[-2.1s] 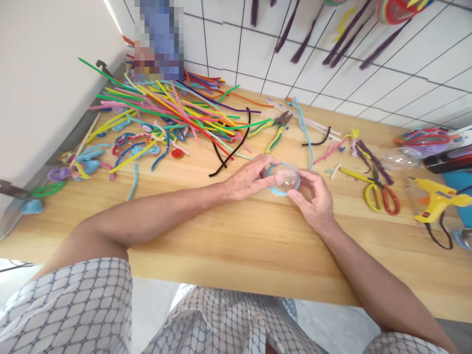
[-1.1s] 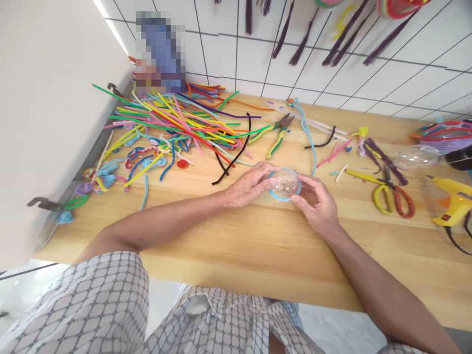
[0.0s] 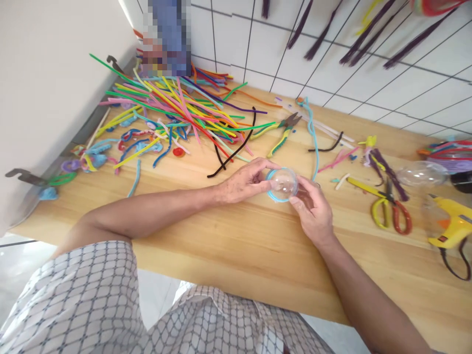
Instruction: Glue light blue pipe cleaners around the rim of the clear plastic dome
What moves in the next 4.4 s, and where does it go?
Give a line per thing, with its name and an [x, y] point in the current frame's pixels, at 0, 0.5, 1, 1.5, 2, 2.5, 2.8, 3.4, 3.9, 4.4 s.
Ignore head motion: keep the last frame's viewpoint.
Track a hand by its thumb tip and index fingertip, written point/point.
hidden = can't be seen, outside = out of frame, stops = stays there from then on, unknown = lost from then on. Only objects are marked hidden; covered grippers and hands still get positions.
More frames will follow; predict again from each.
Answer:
clear plastic dome with light blue pipe cleaner rim: [282, 184] [279, 184] [281, 186] [279, 187] [279, 186] [277, 188] stops
left hand: [280, 186]/[281, 173] [284, 201]/[280, 173] [274, 197]/[281, 172] [280, 186]/[279, 173] [282, 197]/[280, 174] [283, 195]/[280, 175] [281, 183]/[277, 175] [278, 180]/[277, 176] [276, 181]/[277, 175] [283, 189]/[275, 178]
right hand: [288, 197]/[293, 177] [286, 198]/[292, 178] [287, 198]/[293, 179] [284, 200]/[290, 180] [282, 201]/[290, 181] [281, 202]/[290, 182] stops

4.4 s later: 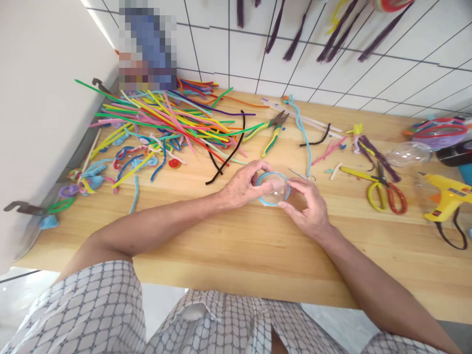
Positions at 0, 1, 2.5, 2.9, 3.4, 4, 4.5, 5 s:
left hand: [280, 187]/[271, 177] [277, 184]/[271, 176] [275, 183]/[271, 176] [279, 188]/[270, 177] [274, 183]/[271, 175] [267, 176]/[272, 173] [280, 188]/[273, 175] [275, 187]/[272, 175]

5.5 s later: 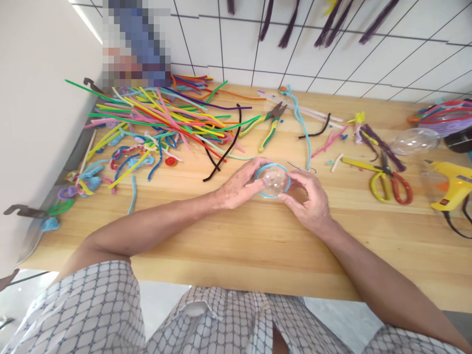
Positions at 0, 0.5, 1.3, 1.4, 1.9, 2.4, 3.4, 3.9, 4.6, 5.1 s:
left hand: [270, 182]/[273, 168] [275, 180]/[271, 169] [281, 182]/[273, 170] [279, 183]/[274, 170] [278, 196]/[279, 164] [279, 180]/[275, 168] [273, 170]/[271, 172] [269, 166]/[272, 165] [272, 173]/[269, 157] [281, 183]/[269, 161]
right hand: [277, 195]/[284, 175] [275, 196]/[283, 177] [275, 196]/[284, 176] [276, 196]/[284, 176] [280, 192]/[288, 173] [278, 194]/[285, 175] [279, 196]/[283, 178] [279, 192]/[286, 172] [274, 185]/[275, 169] [275, 186]/[273, 171]

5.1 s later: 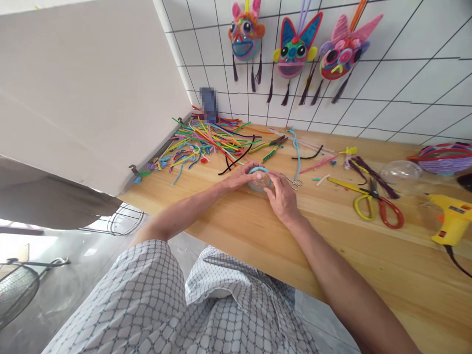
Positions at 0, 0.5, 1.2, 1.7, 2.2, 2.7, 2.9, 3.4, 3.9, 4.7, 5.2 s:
clear plastic dome with light blue pipe cleaner rim: [259, 179] [262, 178] [259, 174] [264, 175] [260, 169] [262, 170] [263, 172] [264, 174] stops
left hand: [263, 177]/[265, 169] [258, 192]/[267, 167] [265, 186]/[264, 167] [265, 191]/[264, 166] [264, 182]/[260, 159] [264, 184]/[262, 160] [264, 186]/[263, 161] [263, 189]/[265, 164] [262, 191]/[267, 168] stops
right hand: [266, 187]/[264, 173] [269, 188]/[269, 174] [258, 177]/[261, 177] [283, 176]/[285, 174] [257, 197]/[257, 198] [297, 188]/[299, 188] [354, 187]/[361, 187] [261, 175]/[274, 166] [261, 172]/[272, 169] [268, 170]/[273, 170] [264, 174]/[274, 170]

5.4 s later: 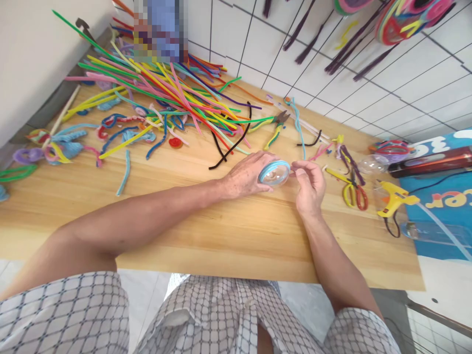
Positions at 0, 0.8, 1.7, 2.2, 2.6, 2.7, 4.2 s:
left hand: [269, 189]/[281, 162] [268, 191]/[282, 164] [275, 197]/[274, 154] [276, 198]/[275, 158] [276, 197]/[278, 163] [275, 198]/[278, 163] [273, 193]/[265, 154]
right hand: [297, 168]/[296, 165] [289, 169]/[284, 167] [293, 175]/[281, 163] [279, 183]/[278, 163] [270, 184]/[278, 167] [272, 184]/[278, 167] [277, 179]/[271, 166]

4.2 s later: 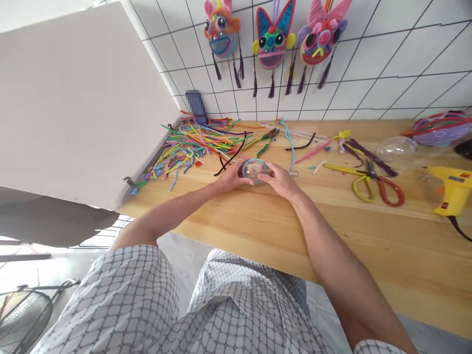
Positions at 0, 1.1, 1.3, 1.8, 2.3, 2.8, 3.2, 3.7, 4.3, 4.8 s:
right hand: [255, 174]/[256, 168] [252, 171]/[257, 168] [254, 170]/[257, 167] [252, 177]/[258, 164] [250, 182]/[259, 165] [252, 178]/[258, 162] [255, 172]/[260, 165] [254, 174]/[264, 166] [263, 167]/[267, 168] [252, 175]/[259, 160]

